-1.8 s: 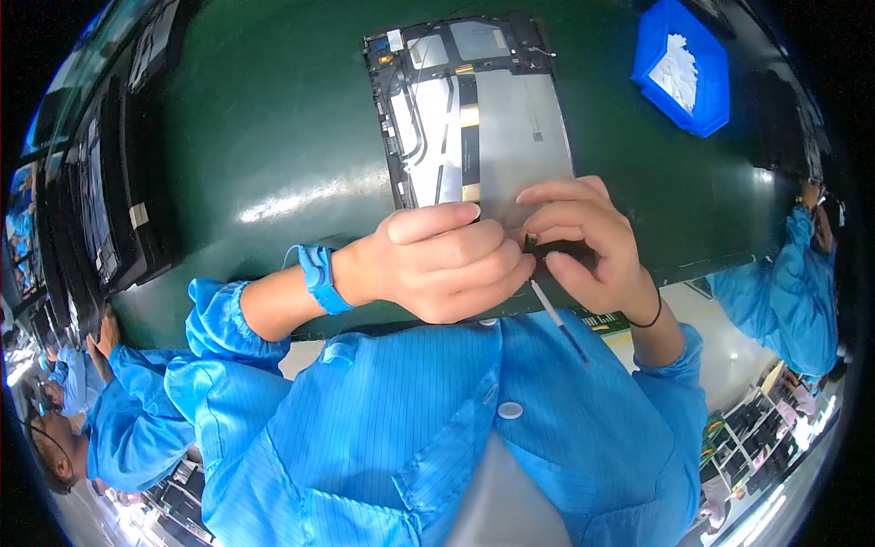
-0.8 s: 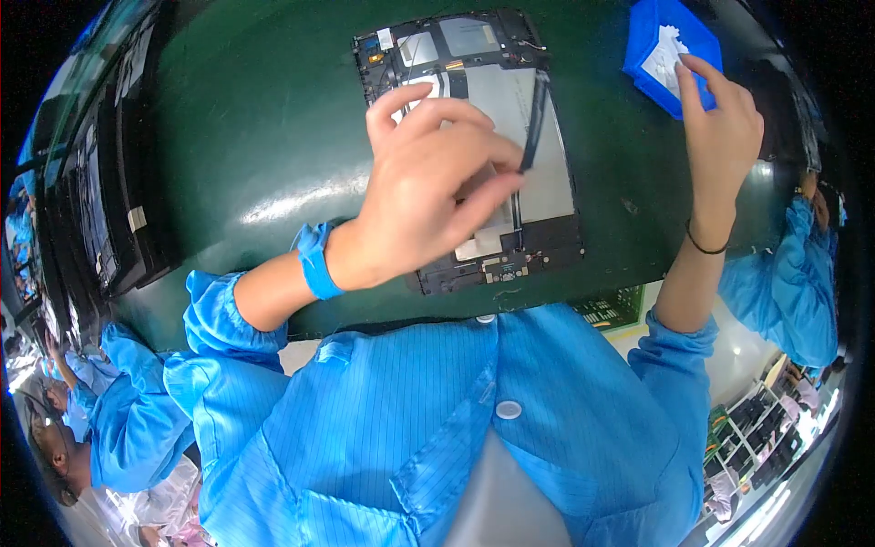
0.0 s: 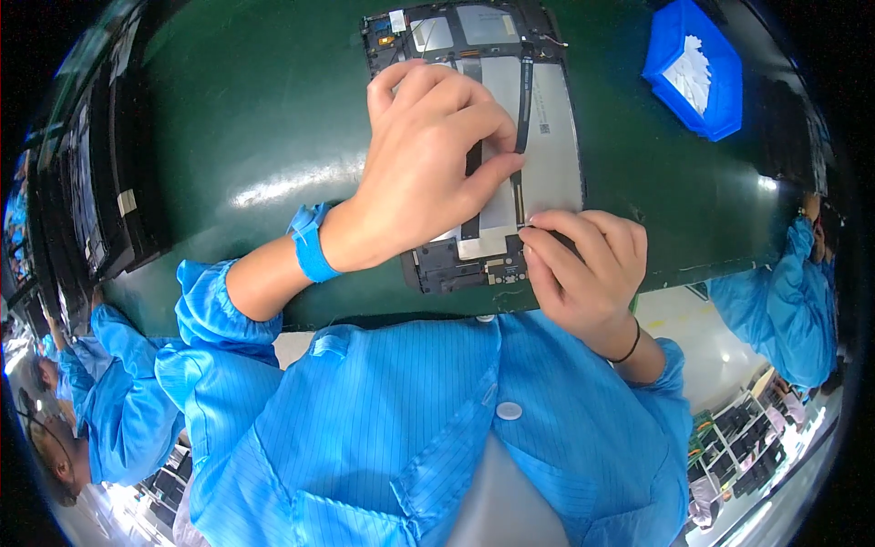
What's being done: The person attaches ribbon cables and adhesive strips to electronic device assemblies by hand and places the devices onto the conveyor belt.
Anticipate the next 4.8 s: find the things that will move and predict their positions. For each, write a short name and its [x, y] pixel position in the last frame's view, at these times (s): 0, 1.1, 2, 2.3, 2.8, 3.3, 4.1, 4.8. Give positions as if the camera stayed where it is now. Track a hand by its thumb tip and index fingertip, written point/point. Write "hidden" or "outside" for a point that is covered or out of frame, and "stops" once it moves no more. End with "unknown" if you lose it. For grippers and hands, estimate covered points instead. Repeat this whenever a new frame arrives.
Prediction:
black and silver tablet assembly: [479, 137] [479, 137] [479, 137] [479, 137] [467, 140] outside outside outside
narrow black ribbon cable: [520, 153] [511, 156] [509, 156] [509, 148] [495, 149] [495, 149] hidden hidden
left hand: [504, 161]/[495, 148] [497, 162]/[484, 149] [495, 163]/[485, 148] [499, 164]/[497, 123] [412, 228]/[373, 150] outside outside outside
right hand: [536, 251]/[533, 233] [528, 251]/[525, 235] [523, 269]/[520, 238] [526, 267]/[525, 224] [532, 182]/[568, 110] [533, 94]/[536, 36] [511, 151]/[492, 116] [508, 155]/[490, 130]

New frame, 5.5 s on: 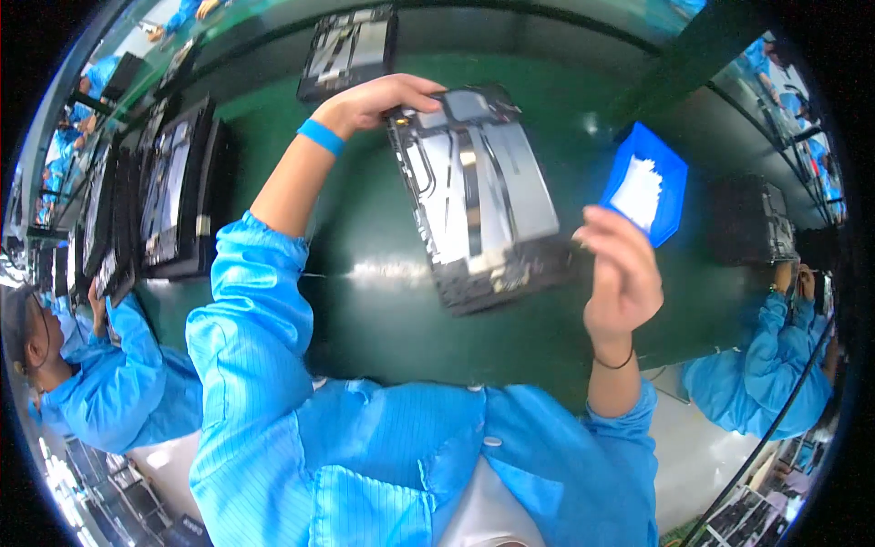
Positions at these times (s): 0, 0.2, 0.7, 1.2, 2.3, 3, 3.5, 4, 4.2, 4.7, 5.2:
black and silver tablet assembly: [477, 196] [476, 255] [453, 250] stops
narrow black ribbon cable: [505, 189] [505, 189] [505, 189] [505, 189] [505, 189] [505, 189] [480, 293] [459, 347] [459, 343] [441, 366] [472, 262]
wide black and gold ribbon cable: [472, 196] [472, 196] [472, 196] [442, 330] [456, 263] [456, 257] [450, 268] stops
left hand: [440, 107]/[454, 103] [464, 165]/[481, 157] [460, 250]/[453, 231] [434, 340]/[443, 330] [457, 266]/[451, 254] [446, 258]/[453, 221] [471, 309]/[475, 293] [453, 337]/[464, 334] [453, 335]/[467, 332] [449, 357]/[460, 359] [477, 273]/[472, 266]
right hand: [599, 248]/[584, 235] [573, 247]/[557, 238] [533, 293]/[516, 283] [475, 324]/[472, 308] [479, 350]/[465, 341] [492, 303]/[471, 278] [491, 313]/[492, 300] [493, 306]/[497, 299] [559, 248]/[567, 244] [542, 251]/[544, 245] [515, 309]/[514, 298]

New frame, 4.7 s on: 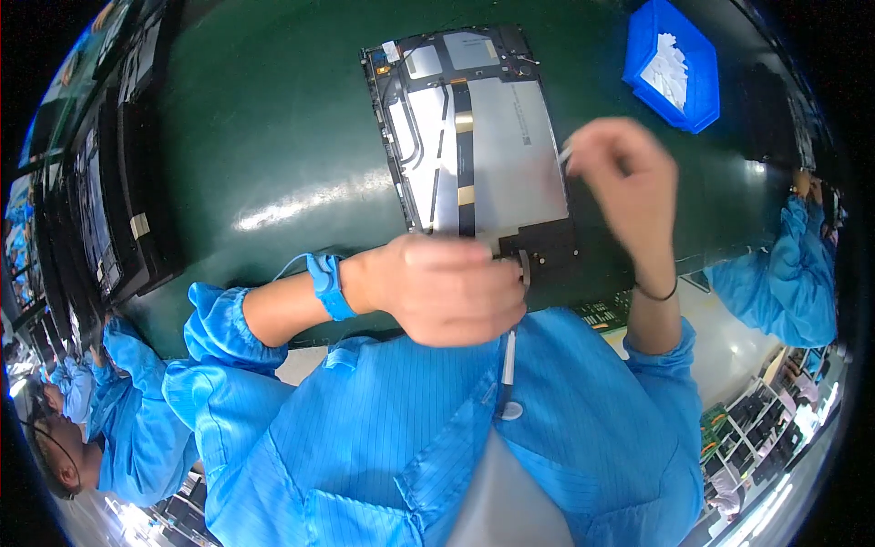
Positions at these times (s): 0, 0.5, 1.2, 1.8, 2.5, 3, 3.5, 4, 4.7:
narrow black ribbon cable: [510, 349] [512, 169] [513, 171] [508, 170] [505, 173] [503, 165] [495, 161] [483, 160] [467, 148]
left hand: [489, 297]/[504, 297] [501, 178]/[494, 170] [502, 180]/[491, 174] [500, 178]/[487, 170] [498, 180]/[484, 170] [493, 182]/[489, 109] [487, 178]/[476, 80] [492, 209]/[509, 133] [379, 217]/[355, 149]
right hand: [583, 144]/[582, 136] [556, 219]/[555, 206] unknown

